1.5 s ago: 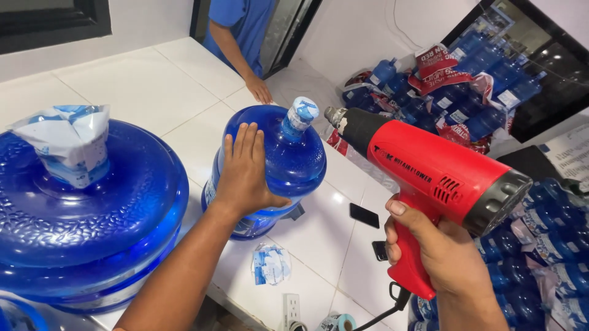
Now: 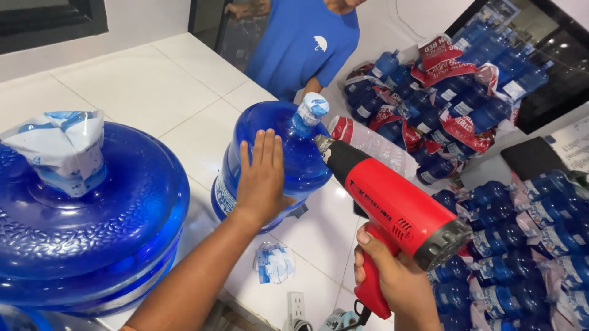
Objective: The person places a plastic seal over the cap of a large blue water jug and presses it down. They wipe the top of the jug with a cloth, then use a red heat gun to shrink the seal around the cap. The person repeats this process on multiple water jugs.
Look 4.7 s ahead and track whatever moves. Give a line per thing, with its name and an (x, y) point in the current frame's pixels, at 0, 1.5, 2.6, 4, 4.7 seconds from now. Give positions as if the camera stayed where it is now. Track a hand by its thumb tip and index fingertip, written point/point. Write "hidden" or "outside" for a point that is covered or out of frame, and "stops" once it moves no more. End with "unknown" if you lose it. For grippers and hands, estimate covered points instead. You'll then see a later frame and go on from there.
red heat gun: (394, 210) (410, 208) (433, 222) (445, 231) (489, 212)
large blue water jug: (271, 167) (296, 169) (312, 172) (318, 178) (317, 187)
left hand: (298, 200)/(279, 137) (315, 202)/(301, 140) (336, 209)/(324, 151) (332, 213)/(322, 141) (337, 225)/(324, 167)
right hand: (360, 232)/(360, 237) (377, 229)/(380, 237) (389, 236)/(390, 242) (407, 249)/(411, 250) (448, 237)/(450, 238)

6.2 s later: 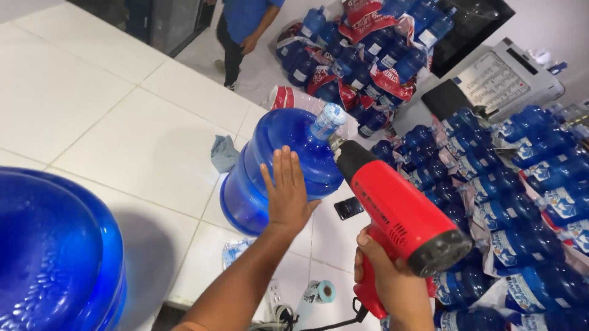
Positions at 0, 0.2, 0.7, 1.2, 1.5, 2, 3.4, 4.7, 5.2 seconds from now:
red heat gun: (394, 213) (392, 221) (385, 200) (328, 224) (305, 242) (299, 277) (300, 278) (329, 231) (323, 211)
large blue water jug: (283, 170) (285, 169) (259, 329) stops
large blue water jug: (51, 250) (51, 250) (51, 250) outside (7, 263) (8, 259) (10, 245) (83, 197) (92, 191)
left hand: (321, 201)/(293, 153) (320, 200)/(297, 153) (58, 319)/outside outside outside outside outside (170, 234)/(70, 201) (141, 251)/(30, 206)
right hand: (361, 237)/(361, 242) (360, 242)/(359, 251) (340, 247)/(331, 242) (302, 291)/(287, 273) (280, 321)/(264, 300) outside outside/(267, 327) (291, 298)/(291, 294) (283, 277)/(278, 265)

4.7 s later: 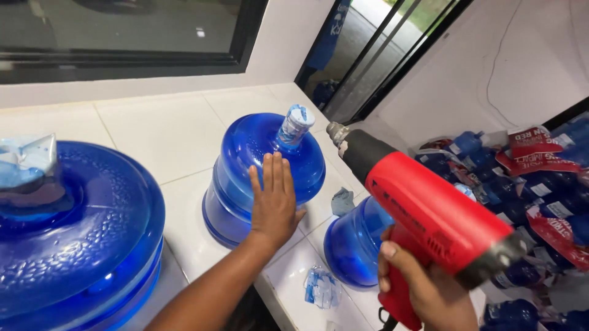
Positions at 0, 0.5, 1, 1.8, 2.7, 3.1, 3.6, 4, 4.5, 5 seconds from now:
red heat gun: (425, 213) (425, 197) (396, 216) (412, 224) (461, 221) (423, 258) (427, 262) (450, 249) (446, 241) (471, 274)
large blue water jug: (262, 179) (264, 174) (274, 174) (285, 182) (287, 187) (288, 195) (297, 193) (304, 189) (312, 187) (310, 198)
left hand: (306, 211)/(286, 160) (289, 210)/(276, 152) (278, 209)/(272, 140) (300, 219)/(290, 154) (309, 225)/(294, 158) (304, 232)/(295, 170) (337, 222)/(321, 173) (332, 222)/(315, 163) (315, 220)/(318, 147) (344, 234)/(319, 172)
right hand: (384, 243)/(382, 249) (385, 226)/(382, 225) (362, 245)/(361, 249) (376, 253)/(380, 258) (418, 250)/(415, 248) (386, 286)/(387, 283) (383, 281)/(385, 283) (399, 271)/(398, 274) (400, 263)/(401, 265) (416, 294)/(415, 289)

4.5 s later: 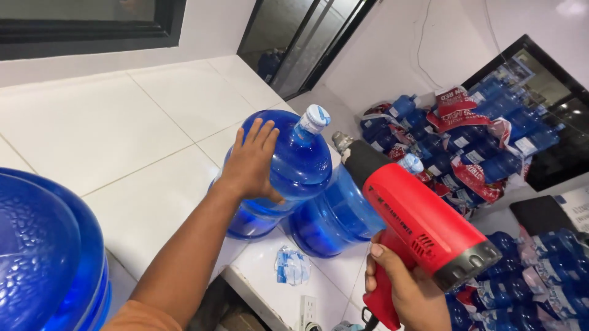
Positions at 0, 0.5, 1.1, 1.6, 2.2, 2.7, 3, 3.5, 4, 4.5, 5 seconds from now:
red heat gun: (412, 216) (434, 243) (395, 236) (450, 212) (404, 251) (386, 196) (392, 193) (415, 221) (405, 235) (427, 249) (362, 283)
large blue water jug: (274, 173) (274, 185) (272, 182) (277, 180) (279, 175) (285, 163) (287, 163) (285, 181) (287, 181) (291, 163) (280, 184)
large blue water jug: (48, 253) (48, 253) (48, 253) (48, 253) (48, 253) (48, 253) (48, 253) (48, 253) (48, 253) (48, 253) (11, 280)
left hand: (281, 205)/(276, 129) (312, 215)/(280, 157) (293, 217)/(276, 149) (306, 210)/(289, 154) (310, 208)/(251, 179) (303, 188)/(263, 163) (292, 105)/(290, 93) (299, 156)/(277, 133) (315, 214)/(267, 180) (317, 210)/(293, 165) outside
right hand: (372, 243)/(373, 245) (388, 269)/(386, 263) (364, 266)/(364, 264) (405, 241)/(406, 238) (368, 279)/(369, 276) (360, 222)/(360, 224) (365, 221)/(365, 222) (377, 251)/(379, 248) (373, 262)/(374, 258) (386, 269)/(388, 265) outside/(322, 330)

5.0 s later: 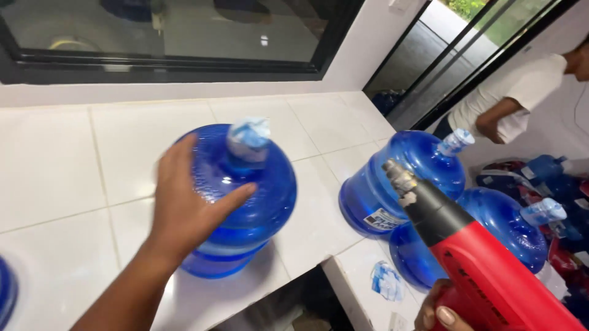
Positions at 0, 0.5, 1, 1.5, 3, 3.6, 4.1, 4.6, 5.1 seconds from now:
red heat gun: (483, 271) (447, 268) (441, 244) (429, 262) (457, 259) (447, 252) (449, 243) (454, 238) (496, 267)
large blue water jug: (235, 200) (236, 199) (230, 198) (231, 197) (264, 191) (281, 190) (290, 181) (305, 183) (313, 184)
left hand: (248, 190)/(199, 136) (264, 164)/(248, 147) (261, 162)/(242, 144) (260, 164)/(234, 133) (316, 232)/(293, 183) (329, 219)/(307, 173) (306, 221)/(285, 156) (304, 221)/(309, 153) (349, 223)/(340, 171)
right hand: (440, 310)/(435, 302) (384, 299)/(386, 283) (391, 292)/(392, 272) (383, 307)/(383, 290) (398, 290)/(402, 281) (404, 290)/(406, 280) (408, 274)/(408, 266) (406, 270)/(408, 262) (438, 288)/(437, 285)

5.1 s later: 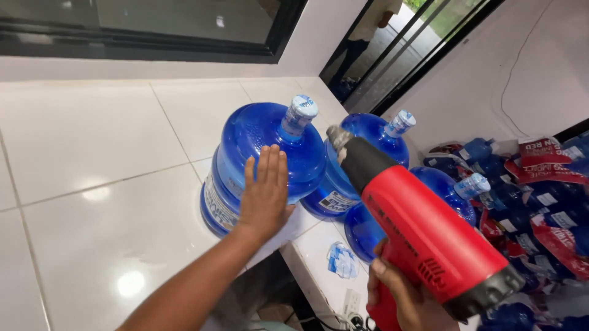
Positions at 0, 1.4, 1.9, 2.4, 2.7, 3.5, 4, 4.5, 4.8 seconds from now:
red heat gun: (423, 234) (444, 219) (428, 171) (420, 161) (408, 199) (402, 224) (413, 234) (395, 236) (408, 240)
large blue water jug: (264, 170) (268, 169) (257, 176) (254, 173) (262, 169) (272, 172) (278, 173) (271, 180) (278, 181)
left hand: (297, 206)/(285, 153) (264, 123)/(255, 103) (275, 210)/(245, 133) (267, 213)/(256, 139) (303, 197)/(275, 144) (311, 202)/(286, 144) (278, 206)/(282, 129) (311, 209)/(277, 155) (283, 215)/(275, 141)
right hand: (374, 260)/(374, 257) (398, 250)/(392, 244) (393, 210)/(387, 204) (383, 200)/(381, 197) (369, 233)/(368, 231) (363, 250)/(363, 247) (375, 261)/(376, 257) (362, 269)/(363, 263) (372, 271)/(371, 263)

